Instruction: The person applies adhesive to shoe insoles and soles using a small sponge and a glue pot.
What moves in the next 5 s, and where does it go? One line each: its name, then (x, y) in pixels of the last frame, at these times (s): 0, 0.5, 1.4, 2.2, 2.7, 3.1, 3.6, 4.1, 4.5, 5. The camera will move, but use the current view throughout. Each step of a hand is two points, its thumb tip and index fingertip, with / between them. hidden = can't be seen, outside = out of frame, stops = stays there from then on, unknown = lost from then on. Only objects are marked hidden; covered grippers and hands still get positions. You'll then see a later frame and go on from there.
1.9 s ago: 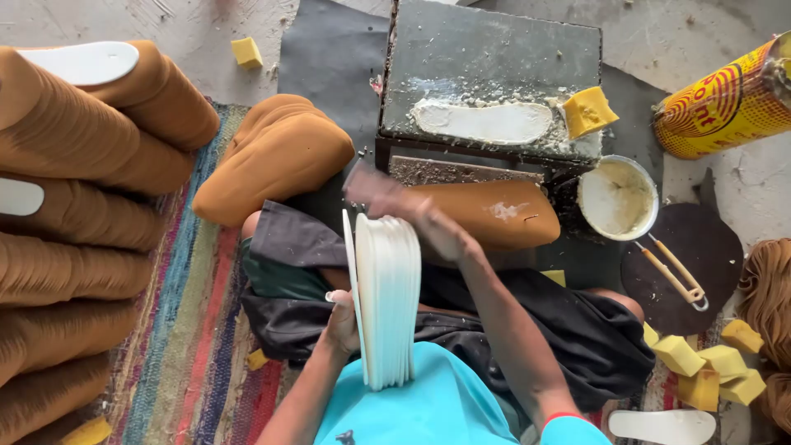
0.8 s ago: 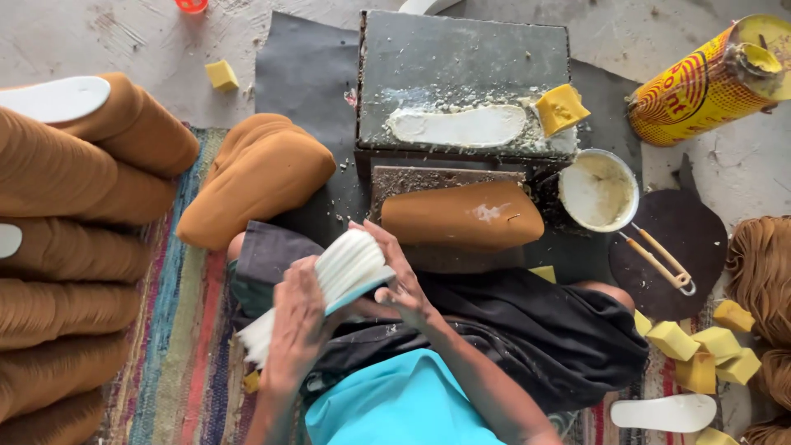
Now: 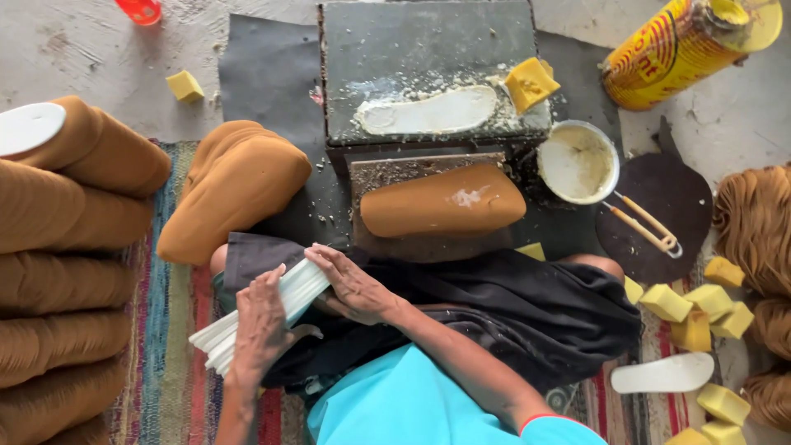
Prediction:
stack of white insoles: (272, 313) (295, 298) (440, 114) (445, 108) (443, 111) (438, 100) (450, 111) stops
left hand: (313, 326)/(281, 265) (296, 300)/(287, 248) (458, 94)/(449, 96) (457, 104)/(449, 80) (441, 110)/(461, 68) (427, 97)/(440, 47) (375, 188)/(371, 187) (320, 312)/(330, 246) (328, 315)/(343, 245) (204, 219)/(178, 182)
right hand: (328, 299)/(308, 252) (410, 281)/(408, 252) (572, 257)/(568, 248) (571, 258)/(566, 252) (564, 256)/(565, 251) (466, 97)/(486, 90) (395, 233)/(386, 192) (300, 278)/(294, 191) (295, 233)/(284, 159) (320, 357)/(277, 277)

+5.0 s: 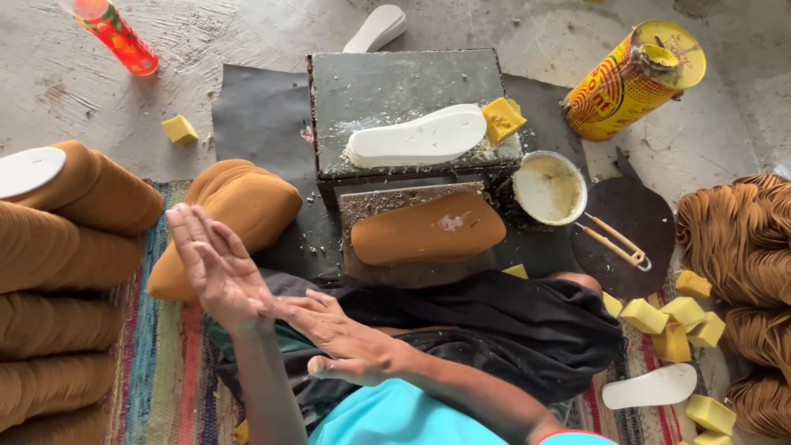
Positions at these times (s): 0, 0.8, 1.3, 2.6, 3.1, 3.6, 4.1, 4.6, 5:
glue-stained yellow sponge: (501, 120) (501, 120) (501, 120) (537, 194) (559, 185) (411, 131) (474, 106) (442, 133) (337, 157)
left hand: (195, 245)/(170, 212) (312, 366)/(276, 300) (283, 263)/(251, 220) (363, 175)/(374, 153) (362, 175)/(372, 162) (360, 173)/(370, 164) (363, 159)/(375, 150) (465, 106)/(477, 85) (458, 138)/(472, 124)
right hand: (312, 367)/(266, 298) (275, 235)/(275, 196) (308, 294)/(294, 251) (544, 211)/(540, 192) (557, 202)/(569, 185) (415, 159)/(404, 131) (472, 129)/(475, 118) (434, 153)/(442, 125) (352, 206)/(360, 184)

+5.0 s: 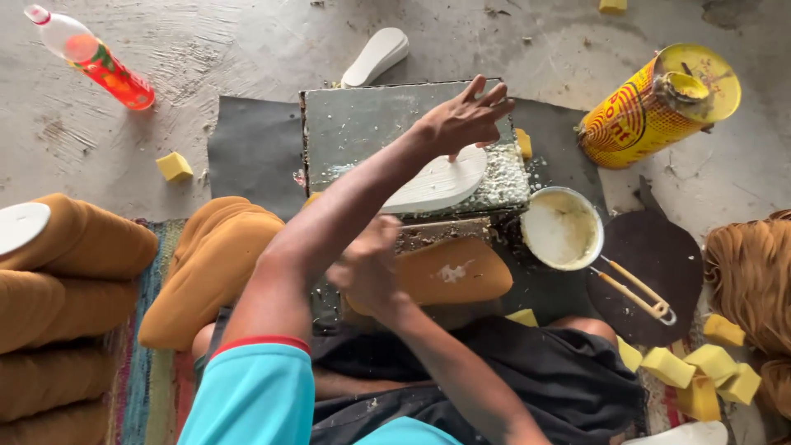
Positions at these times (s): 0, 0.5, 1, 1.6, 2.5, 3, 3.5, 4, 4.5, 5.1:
glue-stained yellow sponge: (314, 200) (398, 225) (544, 182) (459, 159) (450, 157) stops
white insole: (426, 182) (426, 182) (416, 178) (361, 220) (430, 268) (426, 276) (430, 270) (429, 273) (429, 266) (429, 266)
brown sole-shaped sheet: hidden hidden hidden hidden (231, 277) (231, 277) (231, 277) (231, 277) (231, 277) (202, 242)
left hand: (459, 160)/(474, 146) (394, 145)/(413, 146) (343, 209)/(343, 203) (245, 227)/(245, 206) (356, 277)/(331, 254) (364, 285)/(340, 266) (370, 280)/(346, 265) (367, 285)/(345, 270) (368, 292)/(370, 261) (219, 252)/(214, 248)
right hand: (333, 254)/(340, 232) (394, 251)/(404, 215) (529, 194)/(548, 172) (452, 184)/(476, 155) (491, 263)/(503, 245) (481, 278)/(486, 270) (468, 303)/(450, 260) (435, 296)/(442, 267) (450, 298)/(456, 274) (533, 323)/(535, 321)

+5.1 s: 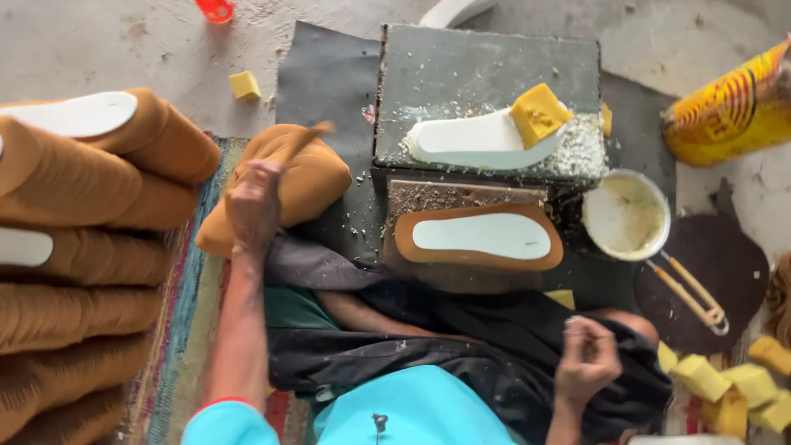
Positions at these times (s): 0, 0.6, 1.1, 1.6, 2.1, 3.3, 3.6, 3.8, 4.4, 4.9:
glue-stained yellow sponge: (539, 115) (539, 115) (539, 115) (539, 115) (603, 225) (586, 129) (429, 140) (454, 192) (601, 175) (550, 126)
brown sole-shaped sheet: (274, 167) (482, 287) (482, 251) (515, 242) stops
white insole: (482, 132) (482, 132) (482, 132) (482, 132) (482, 132) (482, 132) (482, 132) (482, 132) (498, 147) (441, 209)
left hand: (285, 182)/(282, 176) (445, 332)/(430, 286) (402, 238)/(403, 223) (437, 159)/(440, 134) (411, 167)/(424, 159) (447, 127)/(440, 123) (531, 143)/(608, 108) (501, 122)/(519, 106) (420, 171)/(416, 162) (336, 187)/(338, 174)
right hand: (577, 322)/(578, 321) (520, 313)/(514, 308) (530, 261)/(542, 261) (543, 150)/(585, 130) (604, 237)/(612, 227) (583, 147)/(600, 126) (427, 183)/(451, 153) (445, 226)/(455, 189) (595, 187)/(624, 166) (522, 204)/(521, 188)

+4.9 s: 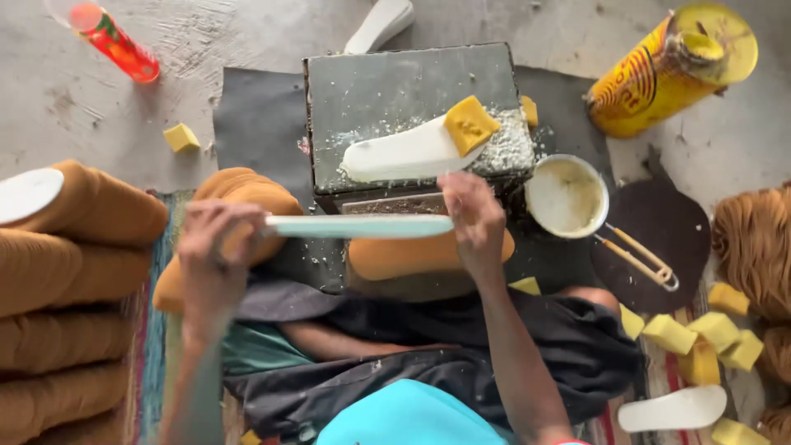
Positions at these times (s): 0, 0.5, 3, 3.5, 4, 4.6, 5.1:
white insole: (356, 226) (448, 249) (426, 239) stops
brown sole-shaped sheet: (253, 210) (253, 210) (253, 210) (253, 210) (220, 240) (213, 250) (394, 319)
left hand: (264, 229)/(261, 216) (375, 262)/(360, 244) (375, 267)/(359, 238) (372, 262)/(356, 234) (244, 219)/(236, 202) (252, 225)/(249, 216) (348, 352)/(361, 302)
right hand: (449, 202)/(445, 187) (517, 247)/(523, 237) unknown

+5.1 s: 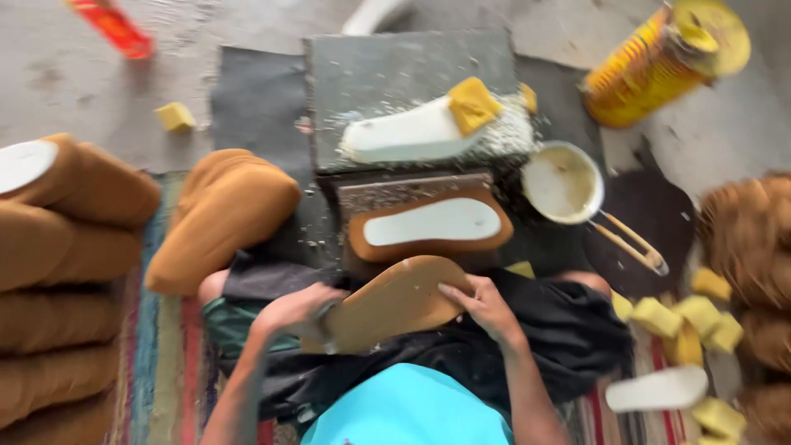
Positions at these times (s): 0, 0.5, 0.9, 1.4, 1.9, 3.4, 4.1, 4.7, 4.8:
glue-stained yellow sponge: (473, 105) (473, 105) (473, 105) (473, 105) (528, 136) (518, 110) (468, 154) (540, 135) (515, 111)
brown sole-shaped sheet: (393, 304) (434, 245) (431, 236) stops
white insole: (413, 126) (413, 126) (413, 126) (413, 126) (413, 126) (413, 126) (413, 126) (439, 137) (426, 132)
left hand: (342, 338)/(358, 289) (361, 244)/(361, 227) (355, 240)/(351, 226) (345, 175)/(347, 163) (355, 164)/(363, 164) (385, 151)/(373, 149) (378, 156)/(394, 131) (373, 142)/(376, 139) (344, 131)/(348, 121)
right hand: (445, 293)/(441, 289) (488, 247)/(492, 244) (499, 249)/(510, 251) (433, 289)/(436, 291) (516, 158)/(539, 143) (504, 128)/(514, 109) (448, 184)/(455, 148) (523, 158)/(545, 136) (494, 141)/(515, 118)

